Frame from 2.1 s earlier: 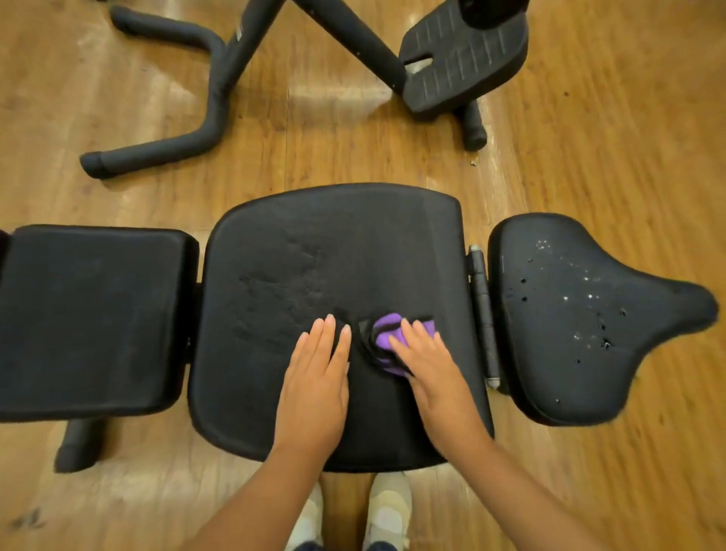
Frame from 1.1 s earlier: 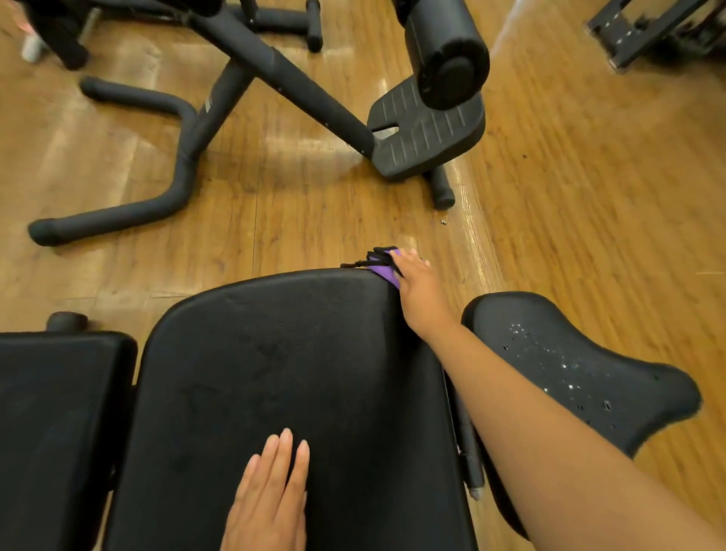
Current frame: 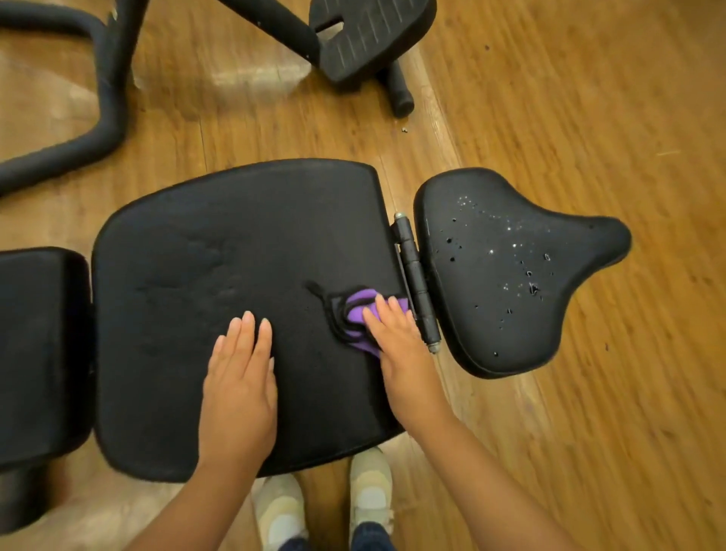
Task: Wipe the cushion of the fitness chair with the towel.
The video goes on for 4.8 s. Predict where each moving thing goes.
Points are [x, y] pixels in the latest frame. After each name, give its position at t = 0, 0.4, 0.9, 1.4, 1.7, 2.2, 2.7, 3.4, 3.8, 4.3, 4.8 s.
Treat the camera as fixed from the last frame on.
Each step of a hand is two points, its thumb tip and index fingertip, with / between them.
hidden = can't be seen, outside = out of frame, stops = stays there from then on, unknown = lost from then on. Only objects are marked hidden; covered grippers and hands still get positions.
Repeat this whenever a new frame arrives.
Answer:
purple towel with black trim: [363, 317] [342, 202] [352, 402] [389, 381] [499, 274] [472, 265] [434, 170] [461, 301] [439, 166] [510, 339] [511, 204]
left hand: [269, 358]/[259, 324] [267, 359]/[259, 323] [268, 361]/[257, 329] [334, 337]/[334, 300] [456, 293]/[438, 262] [416, 290]/[391, 269] [409, 298]/[390, 267] [407, 308]/[392, 265] [405, 310]/[393, 263] [407, 299]/[391, 266] [412, 296]/[391, 267]
right hand: [383, 339]/[366, 301] [368, 225]/[350, 194] [363, 434]/[341, 401] [403, 396]/[392, 372] [499, 294]/[488, 273] [477, 293]/[475, 260] [449, 184]/[436, 173] [476, 318]/[463, 297] [457, 163]/[440, 158] [532, 343]/[498, 340] [520, 223]/[513, 198]

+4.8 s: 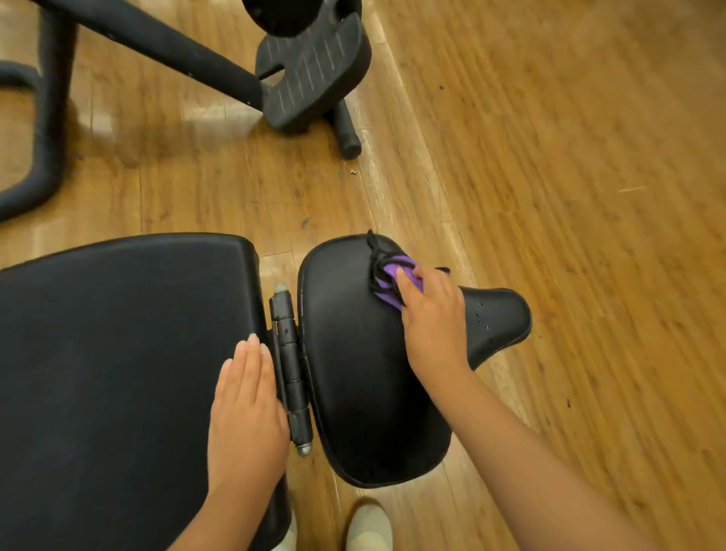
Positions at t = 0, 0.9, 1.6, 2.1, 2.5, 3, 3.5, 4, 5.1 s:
purple towel with black trim: [398, 281] [397, 433] [379, 258] [375, 247] [413, 338] [426, 268] [465, 312] [517, 284] [417, 451]
left hand: [271, 394]/[259, 355] [271, 395]/[259, 356] [276, 374]/[262, 357] [270, 381]/[260, 349] [356, 363]/[351, 318] [386, 326]/[367, 295] [388, 329]/[366, 296] [388, 329]/[366, 296] [387, 328]/[372, 293]
right hand: [407, 301]/[400, 273] [396, 466]/[396, 421] [383, 285]/[383, 258] [392, 272]/[373, 241] [434, 361]/[416, 338] [435, 268]/[439, 282] [470, 362]/[460, 315] [536, 310]/[516, 280] [411, 482]/[400, 442]

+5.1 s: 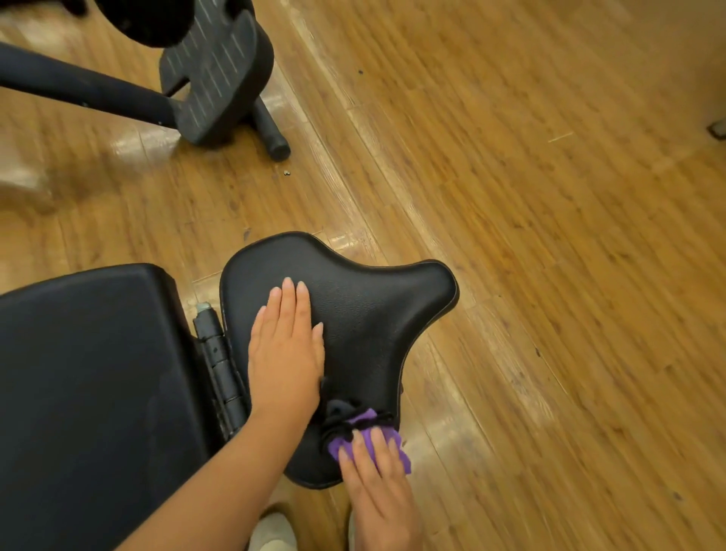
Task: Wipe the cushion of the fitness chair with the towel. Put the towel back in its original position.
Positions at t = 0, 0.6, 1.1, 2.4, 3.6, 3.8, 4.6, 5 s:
purple towel with black trim: [362, 437] [383, 256] [331, 406] [353, 368] hidden hidden hidden hidden
left hand: [314, 322]/[295, 290] [301, 332]/[296, 293] stops
right hand: [361, 470]/[342, 433] [383, 287]/[369, 272] [320, 433]/[302, 411] [351, 401]/[345, 372] unknown

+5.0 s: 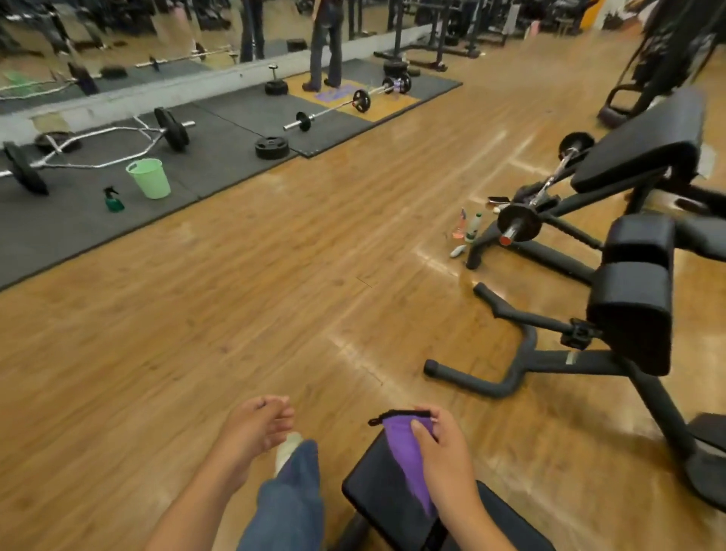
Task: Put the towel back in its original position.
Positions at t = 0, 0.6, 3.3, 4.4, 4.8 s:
purple towel with black trim: [410, 452] [402, 349] [578, 271] [575, 270] [565, 274]
left hand: [286, 401]/[293, 406] [280, 276]/[279, 281] [593, 265]/[595, 269] [579, 256]/[578, 263] [571, 264]/[566, 272]
right hand: [412, 419]/[409, 411] [420, 337]/[416, 340] [576, 272]/[579, 271] [593, 294]/[591, 291] [585, 283]/[580, 291]

